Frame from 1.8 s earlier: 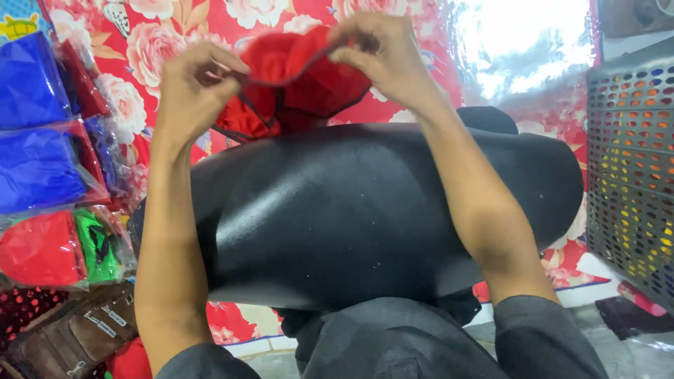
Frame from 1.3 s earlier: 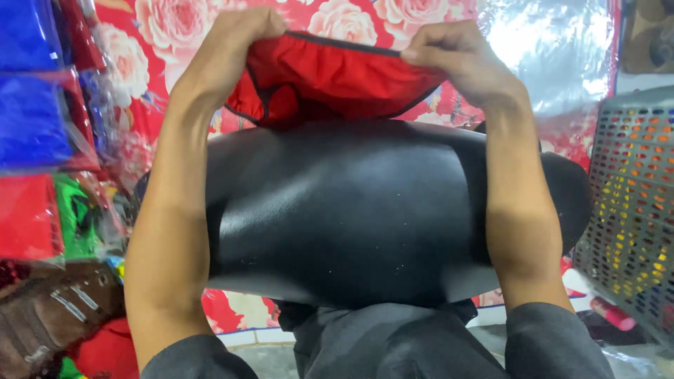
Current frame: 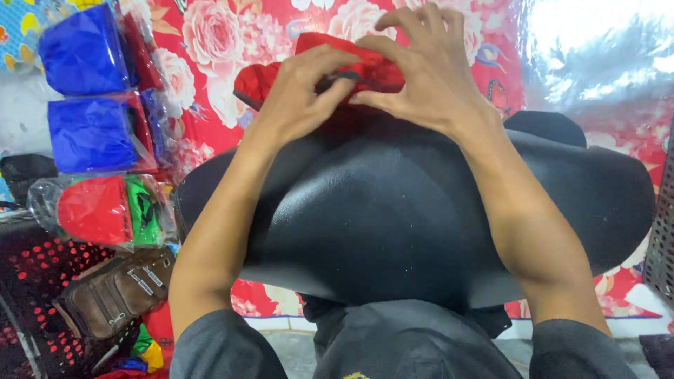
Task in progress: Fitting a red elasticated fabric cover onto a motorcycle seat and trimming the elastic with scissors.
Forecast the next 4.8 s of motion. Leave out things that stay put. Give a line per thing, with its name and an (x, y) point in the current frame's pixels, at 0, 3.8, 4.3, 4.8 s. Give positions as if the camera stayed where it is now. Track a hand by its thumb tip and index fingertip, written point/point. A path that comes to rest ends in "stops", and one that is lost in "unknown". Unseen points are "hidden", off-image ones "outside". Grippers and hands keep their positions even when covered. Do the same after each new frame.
red elasticated seat cover: (332, 72) (384, 28) (373, 91) (357, 180)
right hand: (352, 93)/(362, 45) outside unknown

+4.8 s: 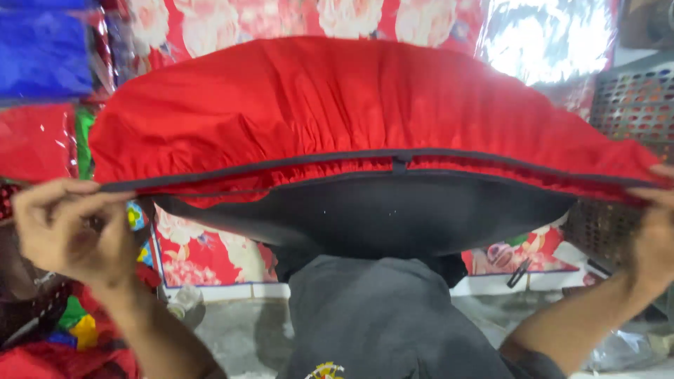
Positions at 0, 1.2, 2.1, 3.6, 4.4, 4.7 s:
red elasticated seat cover: (358, 116) (350, 175) (323, 212) (340, 167) (360, 177) (356, 191)
left hand: (106, 176)/(120, 190) (144, 265)/(149, 241) (130, 214)/(133, 202) (166, 176)/(173, 179) (118, 210)/(127, 210) (97, 149)/(95, 151)

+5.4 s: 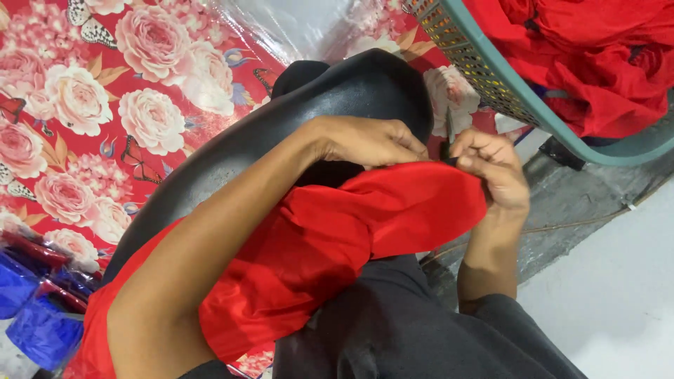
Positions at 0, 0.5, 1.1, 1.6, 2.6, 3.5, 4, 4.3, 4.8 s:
red elasticated seat cover: (305, 253) (326, 201) (319, 194) (323, 187) (324, 187) (317, 175) (314, 182) (315, 185) (319, 193)
left hand: (425, 165)/(425, 179) (446, 44)/(427, 53) (385, 15)/(380, 21) (428, 24)/(410, 41) (418, 61)/(391, 46) (410, 6)/(398, 21) (399, 23)/(401, 26) (381, 24)/(383, 28) (375, 46)/(379, 63)
right hand: (456, 155)/(454, 151) (433, 161)/(430, 161) (449, 106)/(444, 109) (466, 103)/(469, 106) (450, 109)/(451, 126) (449, 115)/(445, 112) (447, 109)/(447, 107) (440, 109)/(441, 107) (415, 133)/(414, 124)

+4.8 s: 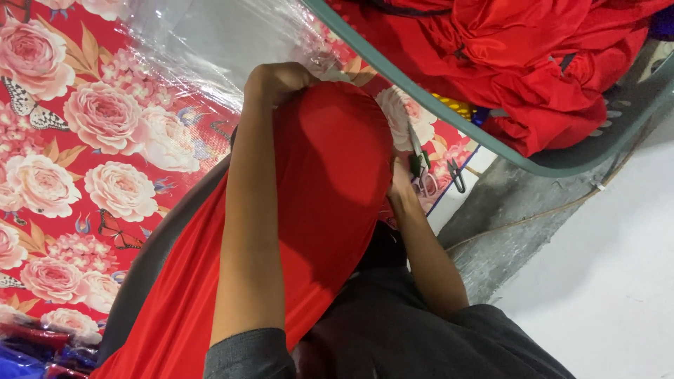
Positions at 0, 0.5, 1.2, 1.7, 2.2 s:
red elasticated seat cover: (295, 232) (292, 237) (224, 289) (205, 345) (207, 342)
left hand: (317, 86)/(326, 98) (316, 72)/(306, 89) (154, 322)/(142, 312) (119, 347)/(130, 345) (152, 329)/(149, 326)
right hand: (378, 151)/(377, 141) (391, 149)/(383, 138) (374, 142)/(384, 140) (159, 314)/(161, 300) (146, 308)/(177, 300)

